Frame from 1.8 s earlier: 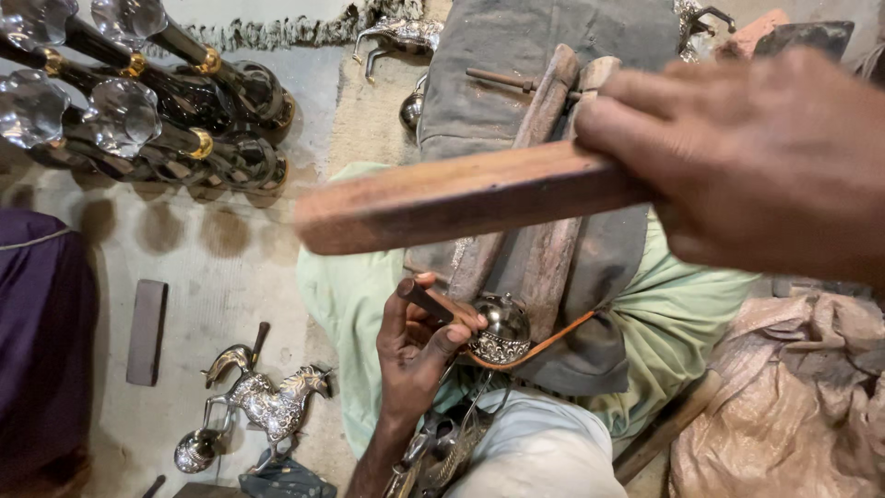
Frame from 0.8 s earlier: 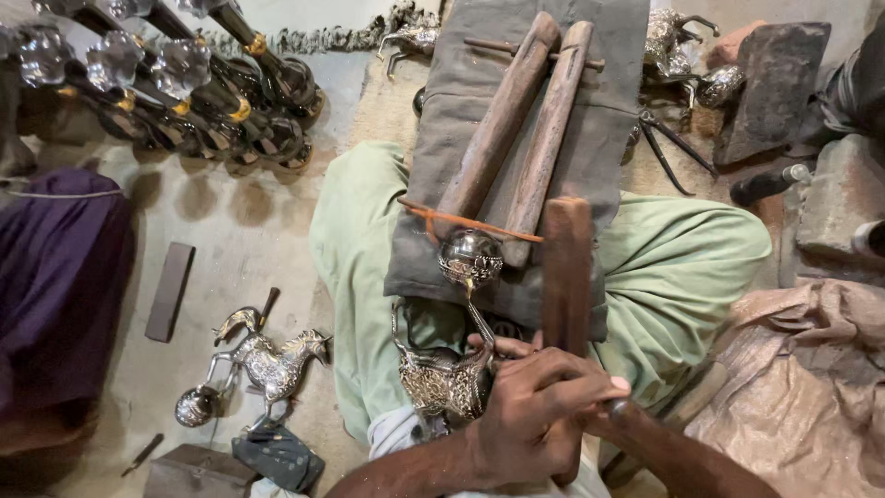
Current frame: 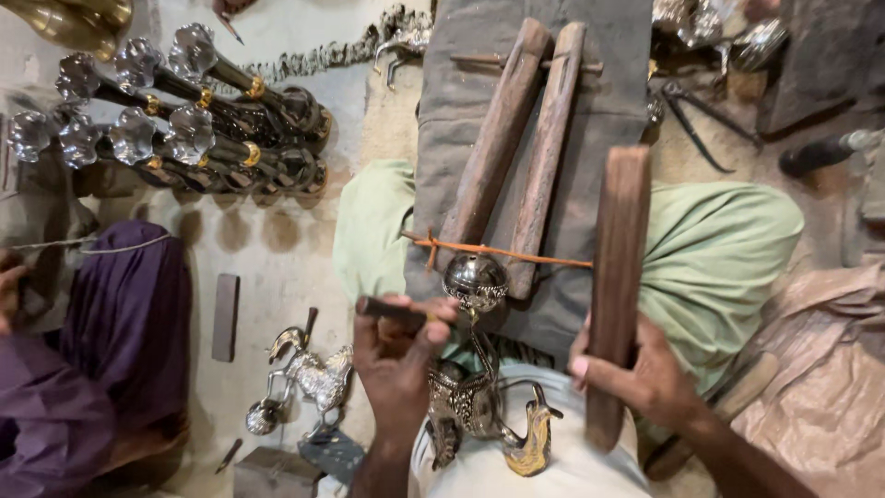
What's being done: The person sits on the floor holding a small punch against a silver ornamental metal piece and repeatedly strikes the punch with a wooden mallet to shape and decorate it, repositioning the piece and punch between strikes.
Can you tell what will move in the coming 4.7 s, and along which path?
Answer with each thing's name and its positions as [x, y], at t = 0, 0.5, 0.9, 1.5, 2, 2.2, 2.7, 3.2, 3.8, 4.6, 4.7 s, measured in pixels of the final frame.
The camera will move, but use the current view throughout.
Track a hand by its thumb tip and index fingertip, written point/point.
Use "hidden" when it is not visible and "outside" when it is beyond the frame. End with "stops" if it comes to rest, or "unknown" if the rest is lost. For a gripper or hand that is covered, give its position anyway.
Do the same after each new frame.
wooden mallet stick: [617, 290] [602, 270] [633, 274] [659, 276] [645, 229] [646, 223] [689, 211] [662, 216] [669, 235] [626, 192] [668, 168]
small dark metal punch: [408, 314] [467, 285] hidden hidden hidden hidden hidden hidden hidden [438, 301] [437, 300]
left hand: [443, 327]/[411, 301] [478, 298]/[470, 261] [464, 308]/[477, 289] [460, 305]/[457, 286] [453, 309]/[446, 278] [455, 307]/[445, 279] [459, 305]/[454, 287] [465, 302]/[463, 281] [464, 306]/[449, 283] [461, 299]/[436, 270] [461, 298]/[436, 270]
right hand: [580, 363]/[585, 328] [639, 316]/[655, 261] [684, 276]/[686, 228] [695, 283]/[680, 240] [657, 211]/[668, 184] [652, 197]/[670, 174] [665, 202]/[679, 179] [659, 200]/[673, 176] [672, 228]/[671, 195] [645, 171]/[651, 139] [659, 165]/[648, 137]

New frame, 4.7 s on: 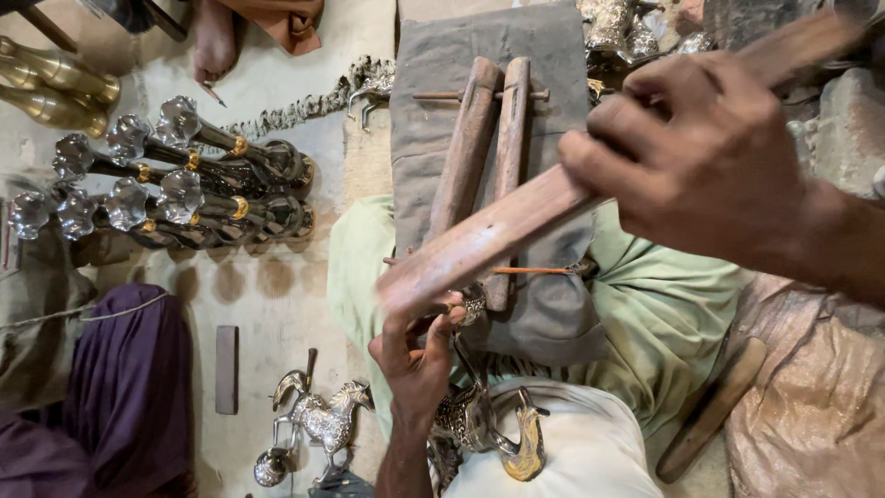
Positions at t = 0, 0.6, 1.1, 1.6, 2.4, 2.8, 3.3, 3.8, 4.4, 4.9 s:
wooden mallet stick: [602, 170] [463, 154] [469, 197] [562, 187] [555, 197] [575, 222] [510, 260] [548, 261] [537, 196] [530, 163]
small dark metal punch: [422, 318] [420, 307] [420, 311] [423, 321] [427, 316] [402, 313] [413, 264] [384, 305] [434, 266] [443, 272]
left hand: [445, 314]/[417, 290] [441, 308]/[396, 290] [446, 310]/[397, 289] [445, 314]/[408, 295] [452, 313]/[421, 295] [431, 309]/[396, 289] [410, 289]/[416, 238] [402, 318]/[379, 272] [446, 291]/[425, 245] [440, 295]/[432, 250]
right hand: [594, 168]/[580, 145] [569, 163]/[539, 120] [551, 168]/[536, 130] [565, 169]/[553, 138] [590, 179]/[582, 146] [605, 220]/[575, 190] [539, 337]/[507, 286] [555, 337]/[538, 275] [585, 225]/[565, 167] [590, 157]/[564, 115]

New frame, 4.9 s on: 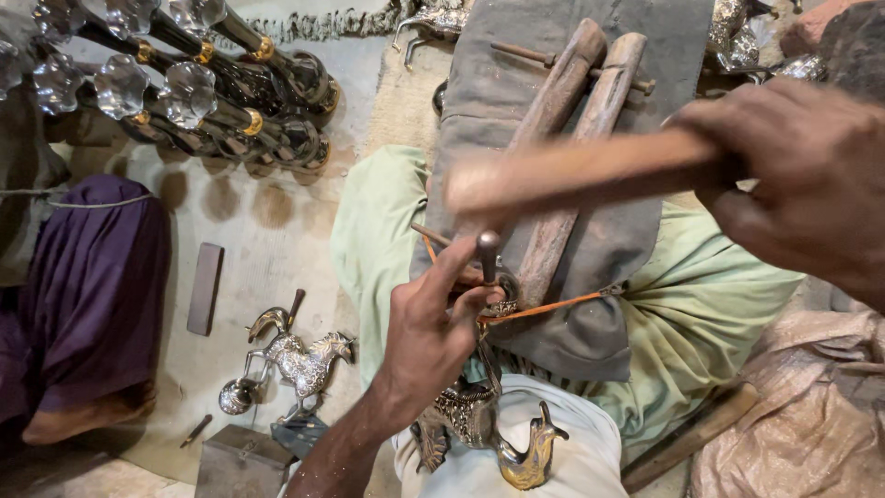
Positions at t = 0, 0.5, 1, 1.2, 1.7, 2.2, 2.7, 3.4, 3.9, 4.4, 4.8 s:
wooden mallet stick: [622, 166] [658, 213] [658, 241] [787, 247] [671, 226] [620, 196] [596, 185] [581, 127] [632, 207] [665, 233] [655, 173]
small dark metal punch: [489, 266] [483, 248] [549, 293] [555, 296] [533, 268] [485, 289] [443, 308] [460, 255] [482, 261] [516, 274] [501, 255]
left hand: [478, 288]/[484, 239] [491, 286]/[490, 216] [509, 307]/[573, 277] [520, 307]/[580, 277] [481, 290]/[545, 251] [465, 293]/[477, 262] [462, 308]/[455, 272] [468, 282]/[454, 231] [481, 279]/[504, 224] [486, 287]/[537, 243] [470, 276]/[504, 229]
right hand: [695, 179]/[687, 122] [698, 239]/[703, 184] [673, 276]/[695, 244] [682, 266]/[711, 264] [692, 234]/[710, 205] [694, 184]/[669, 125] [673, 172]/[651, 120] [680, 134]/[652, 74] [689, 222]/[679, 172] [697, 217]/[717, 204] [710, 191]/[730, 139]

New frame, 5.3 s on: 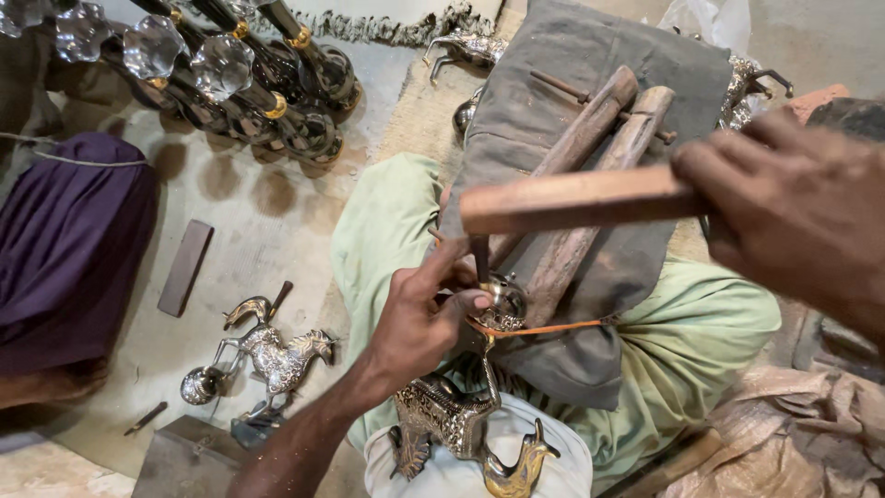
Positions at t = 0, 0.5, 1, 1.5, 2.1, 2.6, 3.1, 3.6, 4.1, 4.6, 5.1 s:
wooden mallet stick: [615, 198] [611, 147] [623, 192] [774, 172] [637, 185] [620, 153] [593, 119] [612, 92] [637, 166] [726, 126] [629, 131]
small dark metal punch: [481, 260] [476, 253] [489, 256] [522, 275] [498, 254] [479, 249] [467, 239] [475, 239] [503, 243] [507, 253] [475, 238]
left hand: [483, 296]/[482, 241] [487, 288]/[480, 234] [485, 291]/[488, 233] [498, 297]/[542, 250] [484, 285]/[494, 239] [481, 285]/[480, 228] [475, 275]/[472, 218] [478, 277]/[475, 222] [486, 281]/[510, 218] [484, 286]/[518, 228] [471, 278]/[479, 218]
right hand: [711, 209]/[700, 161] [691, 169]/[684, 121] [701, 203]/[686, 159] [692, 229]/[724, 198] [703, 198]/[702, 142] [697, 171]/[679, 132] [659, 172]/[648, 115] [696, 162]/[690, 117] [697, 208]/[694, 157] [698, 204]/[714, 154] [683, 183]/[683, 128]

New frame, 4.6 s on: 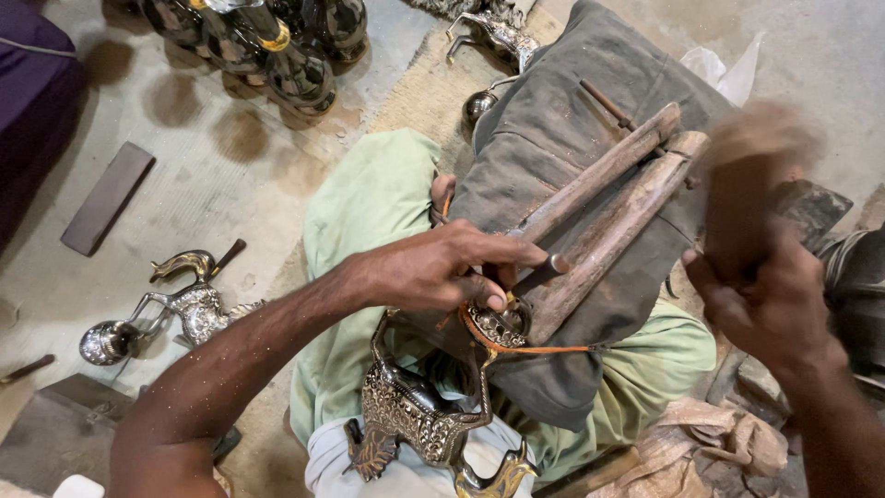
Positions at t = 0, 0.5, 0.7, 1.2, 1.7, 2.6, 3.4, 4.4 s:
wooden mallet stick: [747, 201] [654, 178] [626, 136] [613, 153] [621, 168] [706, 161] [602, 177] [640, 289]
small dark metal punch: [534, 279] [500, 256] [478, 255] [480, 237] [489, 240] [514, 256] [477, 236] [581, 321]
left hand: [504, 308]/[548, 256] [490, 296]/[507, 235] [483, 297]/[488, 237] [485, 278]/[489, 228] [488, 282]/[499, 225] [490, 297]/[532, 251] [476, 280]/[485, 223] [535, 334]/[598, 305]
right hand: [702, 263]/[729, 223] [691, 241]/[705, 190] [685, 216]/[684, 171] [693, 195]/[678, 155] [703, 201]/[682, 173] [701, 236]/[710, 190] [700, 195]/[682, 178] [627, 342]/[663, 309]

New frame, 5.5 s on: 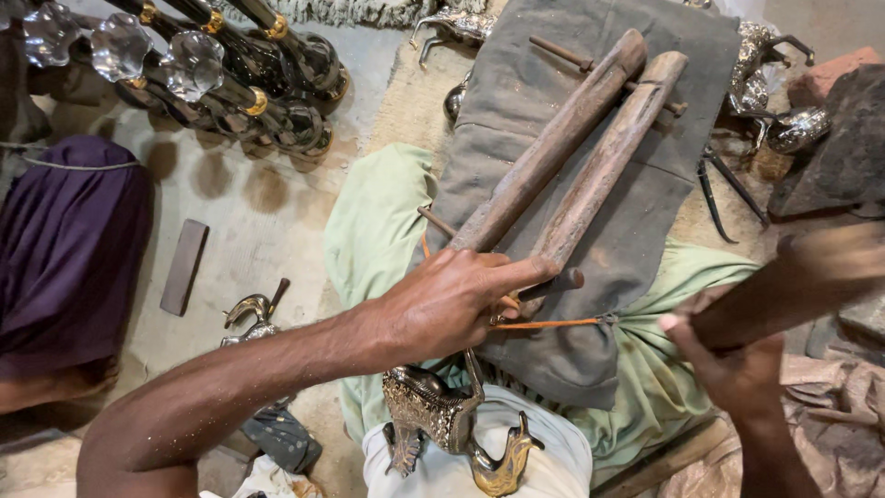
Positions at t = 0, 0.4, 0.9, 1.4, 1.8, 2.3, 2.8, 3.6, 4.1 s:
wooden mallet stick: [781, 290] [707, 292] [664, 283] [658, 272] [768, 261] [739, 246] [670, 281] [797, 252] [699, 238]
small dark metal punch: [545, 288] [536, 274] [536, 275] [525, 269] [525, 268] [524, 269] [520, 269] [512, 260] [511, 260]
left hand: [505, 309]/[574, 270] [508, 295]/[552, 254] [503, 297]/[553, 255] [494, 293]/[537, 248] [490, 292]/[540, 247] [488, 287]/[535, 249] [498, 286]/[537, 250] [485, 281]/[516, 242] [484, 280]/[524, 237]
right hand: [667, 318]/[691, 315] [657, 327]/[680, 322] [659, 320]/[677, 317] [653, 322]/[688, 287] [672, 312]/[695, 270] [662, 321]/[690, 269] [674, 333]/[699, 283] [690, 281]/[719, 249] [694, 290]/[723, 264]

